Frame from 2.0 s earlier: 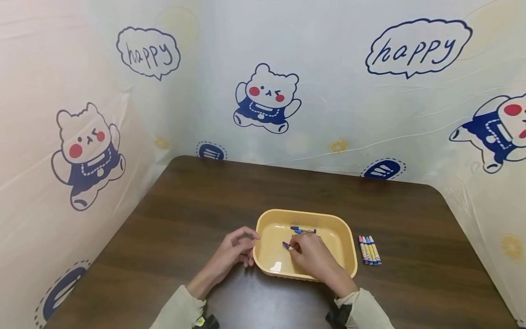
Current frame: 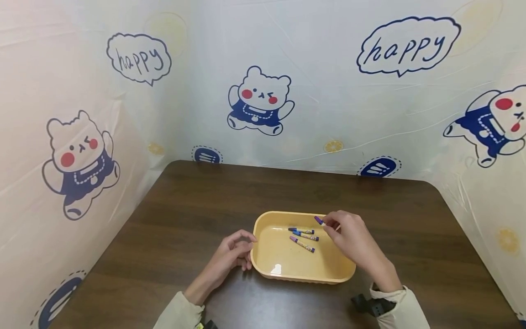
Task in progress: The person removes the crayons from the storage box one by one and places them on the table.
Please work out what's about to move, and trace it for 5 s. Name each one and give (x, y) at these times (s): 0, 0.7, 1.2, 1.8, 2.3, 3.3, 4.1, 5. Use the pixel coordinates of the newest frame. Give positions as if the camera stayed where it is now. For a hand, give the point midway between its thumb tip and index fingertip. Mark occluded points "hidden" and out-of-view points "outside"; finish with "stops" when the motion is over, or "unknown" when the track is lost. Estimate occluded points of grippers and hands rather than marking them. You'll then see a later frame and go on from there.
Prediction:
dark purple crayon: (324, 225) (364, 231) (378, 242) (376, 247) stops
right hand: (316, 227) (355, 230) (370, 239) (369, 243) (369, 246) (364, 234) (313, 227) (292, 240)

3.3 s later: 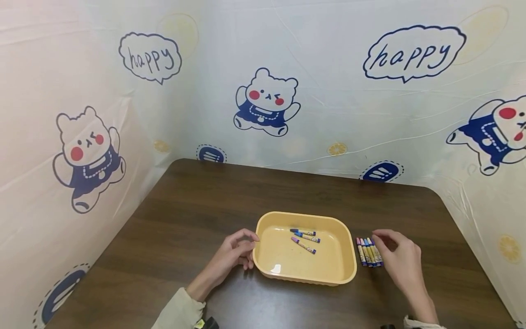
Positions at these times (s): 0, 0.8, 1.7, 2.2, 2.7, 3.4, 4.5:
pinkish lilac crayon: (303, 246) (303, 246) (301, 242) (300, 243) (300, 244) (299, 245) (327, 236)
right hand: (366, 236) (316, 227) (294, 240) (294, 246) (294, 247) (292, 248) (318, 238)

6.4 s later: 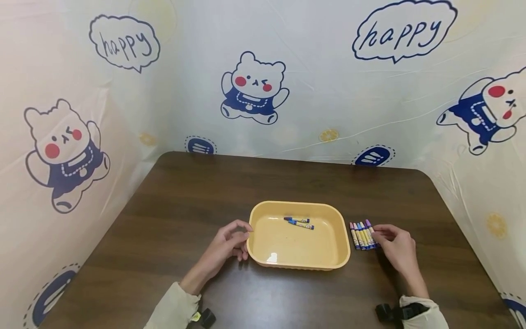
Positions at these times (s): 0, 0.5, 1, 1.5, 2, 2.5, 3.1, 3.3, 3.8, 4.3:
right hand: (367, 231) (367, 235) (367, 235) (368, 231) (354, 215) (317, 209) (292, 220) (291, 224) (290, 231) (290, 231)

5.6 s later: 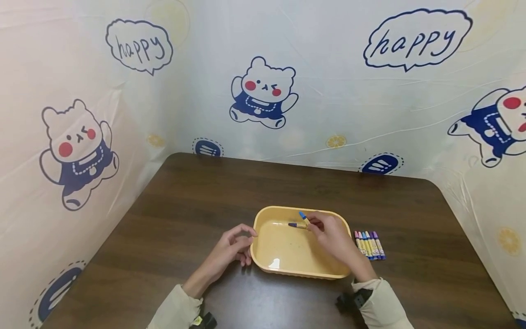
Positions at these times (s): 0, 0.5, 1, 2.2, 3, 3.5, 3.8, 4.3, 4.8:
bright blue crayon: (308, 222) (311, 219) (323, 217) (388, 233) (383, 243) stops
right hand: (299, 223) (302, 220) (316, 217) (381, 234) (377, 240) (376, 243) (376, 245) (385, 232) (334, 217)

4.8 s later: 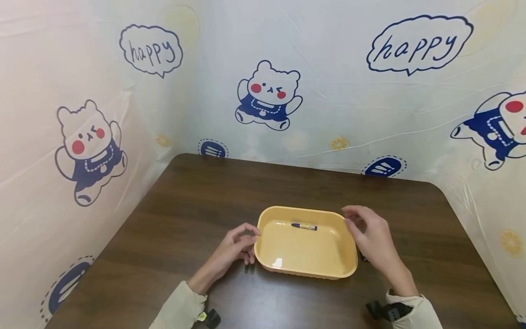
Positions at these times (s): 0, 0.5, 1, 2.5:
navy blue crayon: (304, 227) (303, 227) (305, 234) (393, 232)
right hand: (338, 217) (299, 232) (301, 236) (386, 236)

